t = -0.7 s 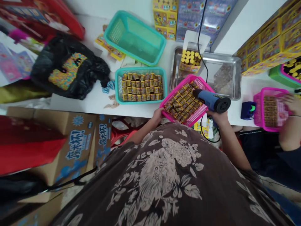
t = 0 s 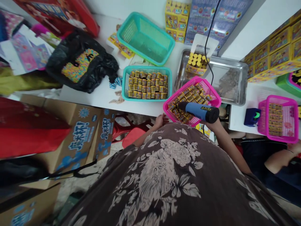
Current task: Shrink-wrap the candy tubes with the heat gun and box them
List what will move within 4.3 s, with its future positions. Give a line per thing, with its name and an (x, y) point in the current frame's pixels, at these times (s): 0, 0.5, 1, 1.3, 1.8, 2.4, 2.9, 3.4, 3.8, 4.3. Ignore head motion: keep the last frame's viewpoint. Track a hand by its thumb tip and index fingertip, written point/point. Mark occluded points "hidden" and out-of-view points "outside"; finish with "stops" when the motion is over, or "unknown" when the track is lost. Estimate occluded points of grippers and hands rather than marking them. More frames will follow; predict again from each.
blue heat gun: (199, 111) (204, 103) (199, 112) (205, 118) (218, 111) (222, 103) (217, 91) (216, 104) (219, 114) (210, 119)
right hand: (198, 121)/(202, 113) (199, 114)/(203, 109) (198, 123)/(201, 113) (204, 128)/(208, 117) (213, 122)/(218, 113) (215, 113)/(220, 109) (210, 103)/(214, 100) (213, 116)/(217, 112) (218, 126)/(220, 116) (212, 129)/(212, 116)

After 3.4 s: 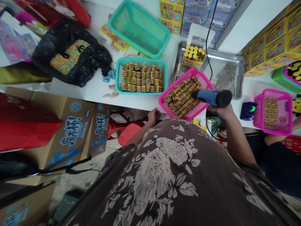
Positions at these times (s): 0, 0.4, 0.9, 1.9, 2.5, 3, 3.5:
blue heat gun: (212, 97) (215, 108) (206, 113) (192, 104) (202, 94) (202, 93) (211, 102)
right hand: (209, 110)/(213, 106) (214, 120)/(216, 110) (208, 123)/(208, 110) (193, 116)/(194, 104) (196, 107)/(201, 99) (197, 105)/(202, 100) (208, 115)/(211, 108)

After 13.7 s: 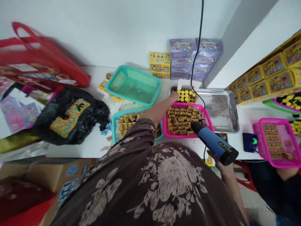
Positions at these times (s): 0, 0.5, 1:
blue heat gun: (214, 143) (222, 146) (216, 145)
open yellow box of candy tubes: (187, 96) (185, 96) (176, 82)
left hand: (184, 97)/(182, 95) (181, 90)/(180, 92) (168, 82)/(169, 82)

